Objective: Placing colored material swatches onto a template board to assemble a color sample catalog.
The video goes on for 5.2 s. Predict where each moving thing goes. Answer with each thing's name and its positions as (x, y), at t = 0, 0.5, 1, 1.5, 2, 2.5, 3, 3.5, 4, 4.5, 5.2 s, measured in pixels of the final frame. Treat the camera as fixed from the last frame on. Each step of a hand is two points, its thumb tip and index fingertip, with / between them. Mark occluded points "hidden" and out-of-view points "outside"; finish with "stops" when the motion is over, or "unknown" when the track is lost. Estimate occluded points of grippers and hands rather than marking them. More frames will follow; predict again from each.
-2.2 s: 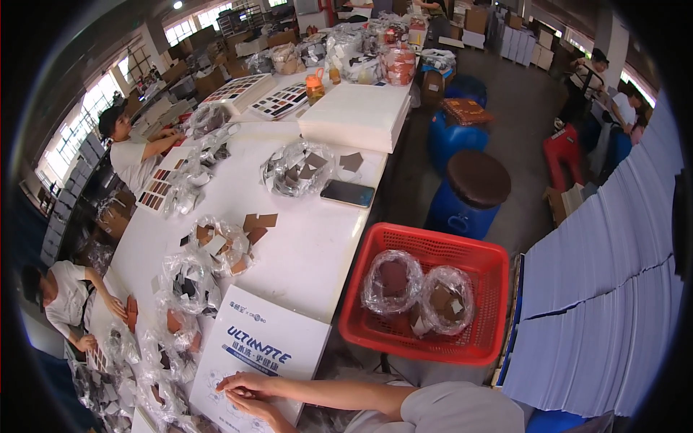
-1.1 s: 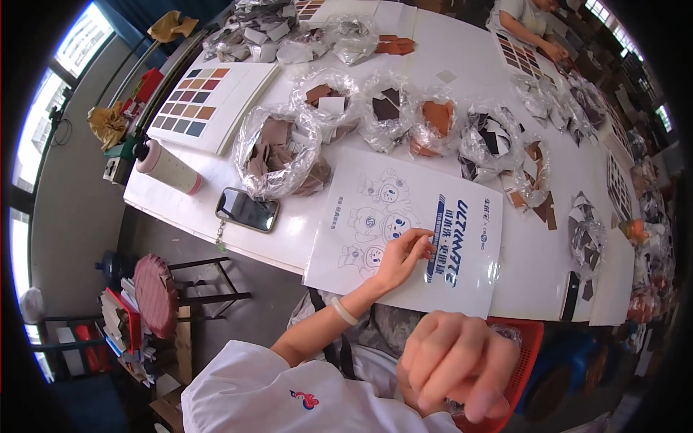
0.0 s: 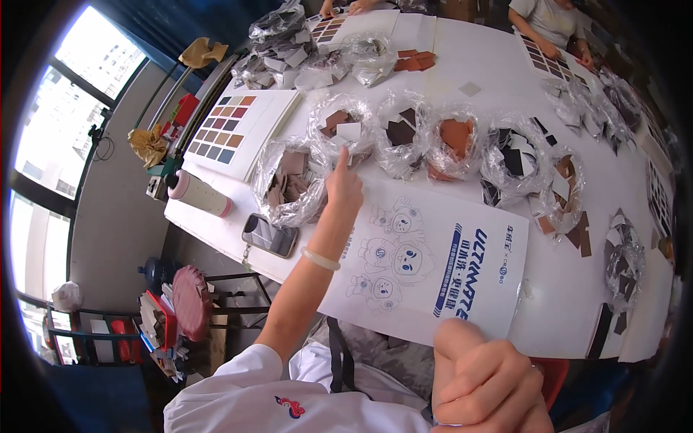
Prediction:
left hand: (346, 149)/(341, 162) (353, 128)/(352, 139) (358, 150)/(351, 142) (364, 165)/(364, 157) (373, 152)/(381, 124) (390, 160)/(402, 143) (412, 163)/(416, 155) (398, 186)/(418, 169) (409, 156)/(414, 125) (412, 158)/(405, 104) (419, 152)/(375, 114)
right hand: outside outside outside outside/(498, 429) outside/(493, 421) outside/(510, 422) outside/(513, 413) outside/(501, 417) outside/(507, 416) (555, 391)/(529, 365) (431, 136)/(427, 124)

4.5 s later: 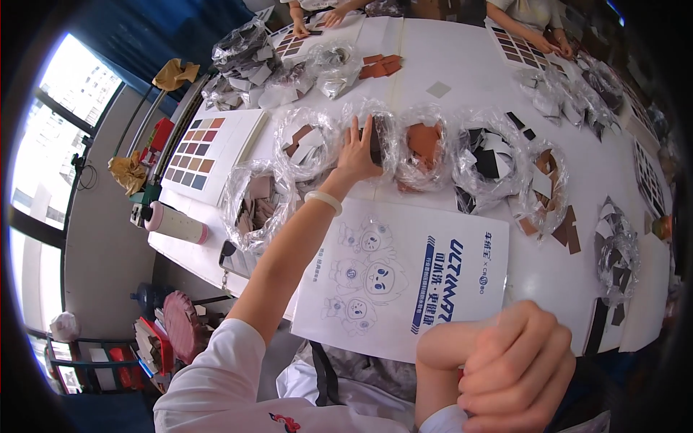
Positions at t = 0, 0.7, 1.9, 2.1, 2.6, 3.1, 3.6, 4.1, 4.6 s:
stack of dark brown swatches: (374, 141) (379, 140) (389, 142) (390, 140) (374, 143) (378, 140) (389, 138) (389, 137) (384, 110)
left hand: (387, 169)/(375, 113) (392, 163)/(345, 127) (390, 164)/(362, 140) (394, 164)/(364, 140) (393, 164)/(357, 138) (389, 163)/(356, 137) (396, 170)/(379, 140) stops
right hand: outside/(487, 418) (405, 144)/(400, 132) (421, 158)/(417, 135) (423, 153)/(417, 136) (395, 126)/(392, 114) (397, 142)/(386, 134) (408, 140)/(398, 125) (407, 126)/(395, 123) (395, 115)/(400, 112)

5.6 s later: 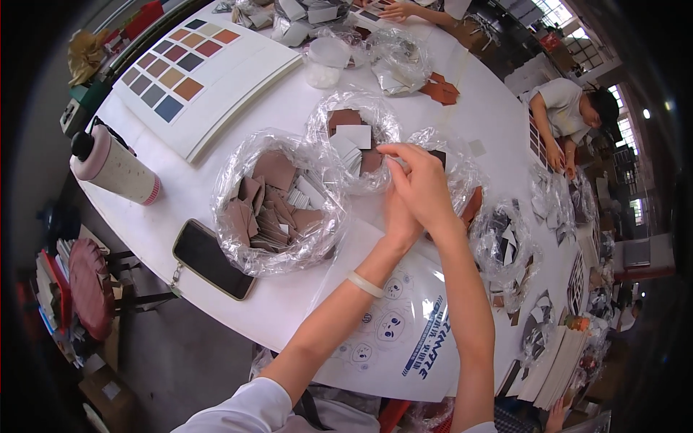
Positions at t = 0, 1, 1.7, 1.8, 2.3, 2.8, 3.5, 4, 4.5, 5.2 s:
stack of white-backed reddish-brown swatches: (346, 154) (360, 154) (357, 153) (357, 153) (357, 153) (357, 153) (359, 140) (362, 153) stops
white-backed reddish-brown swatch: (354, 136) (354, 136) (352, 136) (358, 122) (345, 128) (344, 128) (355, 130) (356, 136) (356, 136) hidden
left hand: (425, 196)/(420, 169) (432, 194)/(421, 178) (429, 194)/(424, 176) (431, 195)/(425, 180) (432, 193)/(424, 183) (433, 196)/(425, 184) (425, 197)/(423, 177) (429, 197)/(426, 173) (432, 201)/(446, 196) (429, 241)/(452, 231)
right hand: (394, 164)/(390, 152) (374, 169)/(370, 153) (363, 136)/(365, 123) (368, 132)/(372, 122) (355, 141)/(347, 121) (355, 133)/(349, 118) (354, 177)/(347, 154) (391, 245)/(372, 223) unknown

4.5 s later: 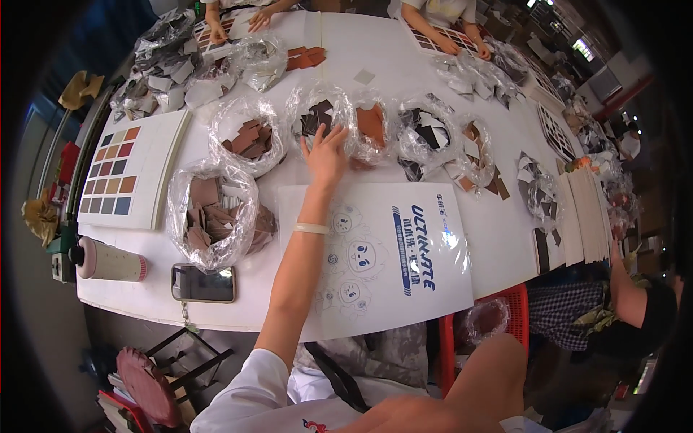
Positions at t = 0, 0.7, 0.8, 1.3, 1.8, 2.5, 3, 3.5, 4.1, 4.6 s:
left hand: (343, 142)/(352, 130) (370, 175)/(384, 155) (369, 171)/(383, 153) (425, 173)/(438, 153) (492, 249)/(494, 236) (505, 384)/outside (424, 387)/(566, 344) outside/(550, 320) (298, 244)/(276, 208) (206, 231)/(212, 220)
right hand: outside (368, 285)/(366, 281) (368, 284)/(366, 279) (366, 286)/(364, 282) (356, 281)/(355, 275) (359, 283)/(359, 281) (371, 284)/(368, 280) (377, 282)/(372, 280) stops

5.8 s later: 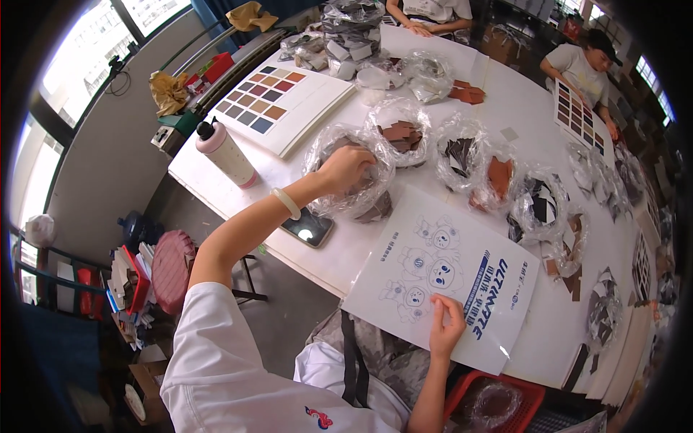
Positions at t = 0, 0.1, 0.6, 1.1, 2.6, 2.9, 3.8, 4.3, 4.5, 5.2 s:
stack of white-backed taupe swatches: hidden hidden hidden hidden hidden hidden hidden (344, 146) (341, 145) (335, 132)
left hand: (365, 167)/(373, 162) (359, 156)/(365, 154) (351, 143)/(355, 138) (348, 143)/(352, 139) (343, 157)/(340, 148) (333, 173)/(336, 163) (335, 151)/(335, 149) (339, 147)/(336, 142) (335, 147)/(333, 143) (325, 140)/(320, 128)

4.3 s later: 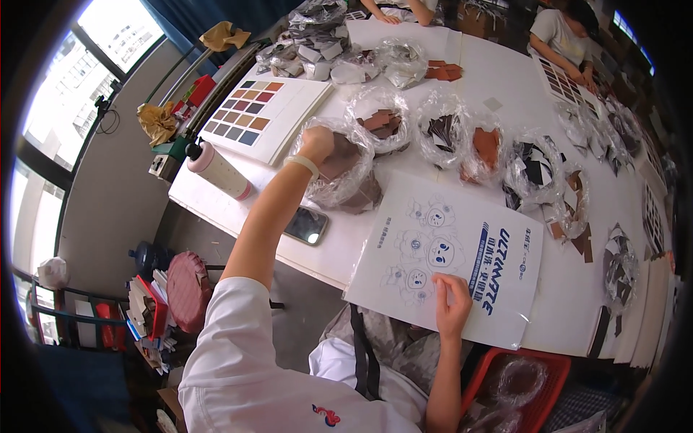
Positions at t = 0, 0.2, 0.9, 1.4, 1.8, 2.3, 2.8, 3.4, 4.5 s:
stack of white-backed taupe swatches: (330, 144) (326, 143) (314, 131) (346, 156) (344, 156) (340, 154) (342, 148) (337, 154) (337, 154)
left hand: (325, 146)/(322, 142) (322, 147)/(320, 143) (306, 140)/(300, 130) (336, 182)/(341, 169) (328, 169)/(341, 160) (323, 163)/(352, 148) (330, 148)/(334, 134) (349, 187)/(351, 174) (350, 190)/(353, 178)

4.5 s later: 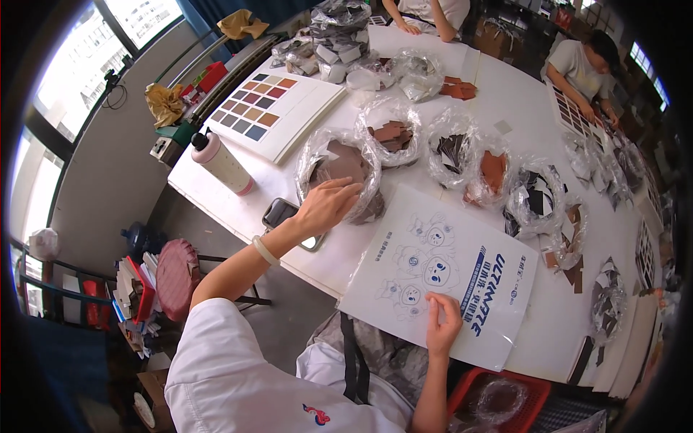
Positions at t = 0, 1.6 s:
left hand: (354, 199)/(358, 187) (442, 322)/(455, 307)

